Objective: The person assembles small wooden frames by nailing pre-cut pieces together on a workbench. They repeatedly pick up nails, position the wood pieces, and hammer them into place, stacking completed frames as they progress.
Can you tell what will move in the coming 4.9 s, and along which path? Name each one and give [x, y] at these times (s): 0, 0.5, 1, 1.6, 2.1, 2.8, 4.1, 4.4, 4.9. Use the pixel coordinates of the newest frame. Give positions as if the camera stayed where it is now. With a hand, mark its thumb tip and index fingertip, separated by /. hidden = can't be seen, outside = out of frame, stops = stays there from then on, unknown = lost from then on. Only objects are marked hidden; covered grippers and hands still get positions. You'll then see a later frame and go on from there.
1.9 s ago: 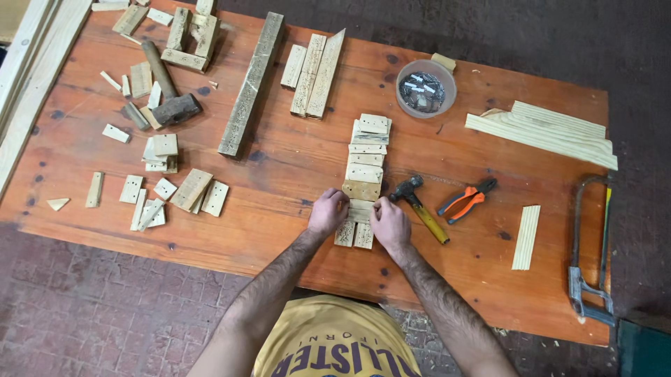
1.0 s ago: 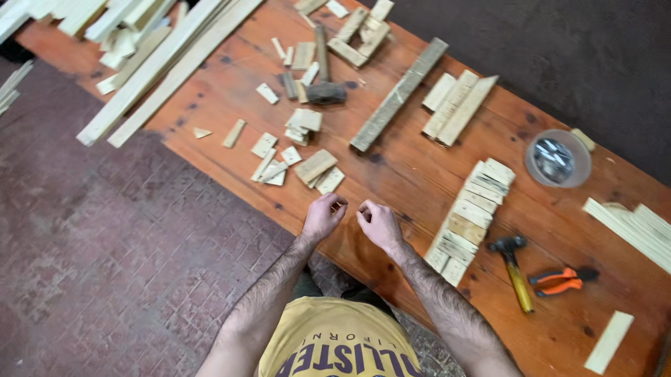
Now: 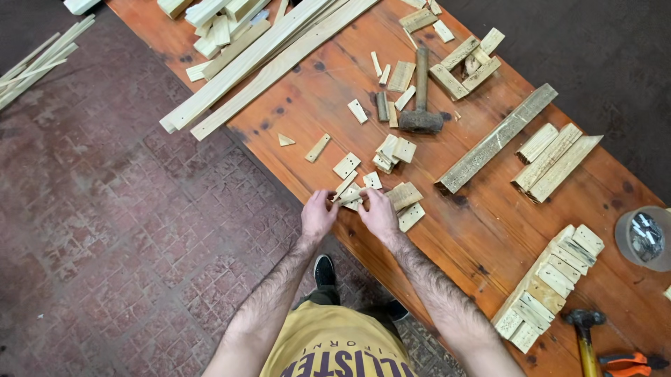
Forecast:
narrow wooden slat with two holes: [318, 148] [318, 148] [321, 150] [435, 183] [535, 311] [520, 325] stops
left hand: [338, 204]/[335, 195] [318, 175]/[306, 160] [312, 166]/[307, 155] [412, 189]/[420, 171] [507, 302]/[521, 294] [495, 319]/[504, 304] [580, 272]/[585, 269] [633, 256]/[636, 254] [629, 232]/[623, 232]
right hand: [359, 205]/[360, 195] [347, 175]/[348, 160] [335, 162]/[340, 133] [445, 193]/[453, 180] [547, 328]/[556, 320] [530, 344]/[539, 338] [615, 311]/[616, 311] [654, 281]/[656, 278] [621, 252]/[625, 247]

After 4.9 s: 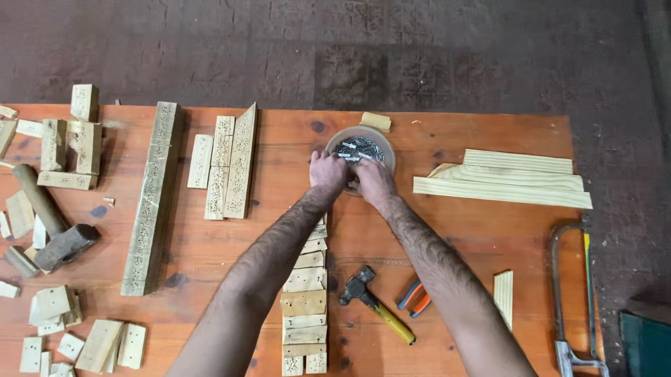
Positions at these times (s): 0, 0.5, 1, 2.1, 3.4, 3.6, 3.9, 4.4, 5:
left hand: [340, 167]/[341, 167] [343, 167]/[343, 171] [348, 171]/[346, 171] [337, 198]/[339, 188] [283, 351]/[283, 337] [282, 354]/[276, 332] [283, 349]/[280, 339] [291, 348]/[289, 346] [288, 353]/[288, 353]
right hand: [355, 183]/[356, 176] [356, 184]/[356, 173] [360, 179]/[359, 175] [349, 198]/[355, 191] [320, 347]/[321, 336] [324, 357]/[323, 348] [317, 358]/[315, 355] [314, 362]/[312, 361] [314, 363]/[312, 365]

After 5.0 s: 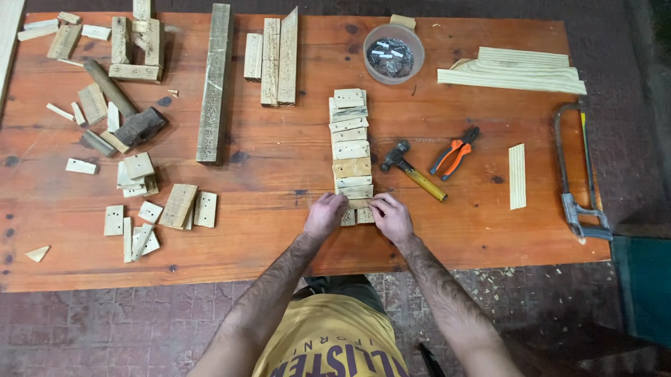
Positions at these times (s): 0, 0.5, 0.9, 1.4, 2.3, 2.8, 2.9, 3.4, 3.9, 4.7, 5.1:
yellow-handled hammer: [415, 174] [415, 174] [415, 174] [416, 175] [421, 208] [407, 218] [407, 217] [406, 218] [405, 222] [415, 216] [410, 219]
left hand: [346, 205]/[346, 203] [345, 207]/[344, 202] [345, 209]/[346, 201] [365, 211]/[362, 196] [369, 208]/[365, 195] stops
right hand: [370, 205]/[369, 205] [370, 206]/[369, 205] [383, 204]/[384, 194] [408, 176]/[421, 158] [406, 199]/[414, 191] [383, 218]/[387, 199] [382, 216]/[388, 197] [381, 220]/[387, 201] [378, 222]/[387, 203] [394, 209]/[408, 199] [386, 213]/[400, 202]

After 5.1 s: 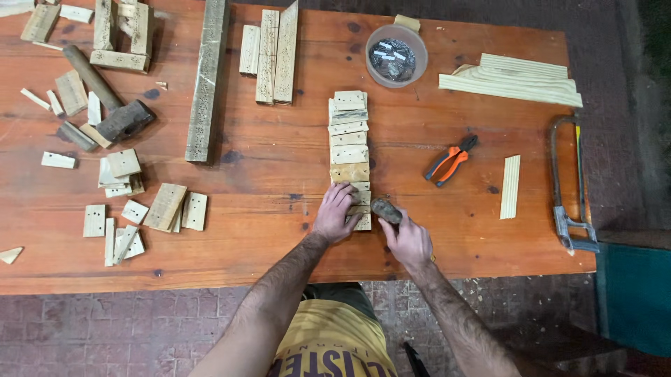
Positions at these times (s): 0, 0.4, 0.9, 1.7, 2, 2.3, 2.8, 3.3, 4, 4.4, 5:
yellow-handled hammer: [404, 229] [404, 227] [401, 229] [401, 170] [392, 161] [393, 159] [390, 162] [388, 166] [386, 165] [395, 162] [419, 206]
left hand: [363, 215]/[358, 202] [362, 215]/[358, 203] [362, 216]/[355, 202] [358, 170]/[353, 142] [359, 172]/[352, 142] [359, 172]/[351, 141] [360, 173]/[353, 142] [359, 173]/[352, 143] [358, 172]/[352, 142] [359, 173]/[353, 142] [325, 183]/[330, 163]
right hand: [379, 223]/[394, 211] [380, 219]/[395, 207] [375, 228]/[384, 210] [381, 158]/[394, 152] [372, 150]/[386, 144] [373, 148]/[388, 139] [374, 151]/[386, 147] [367, 159]/[382, 149] [368, 154]/[381, 144] [373, 153]/[387, 147] [404, 189]/[415, 181]

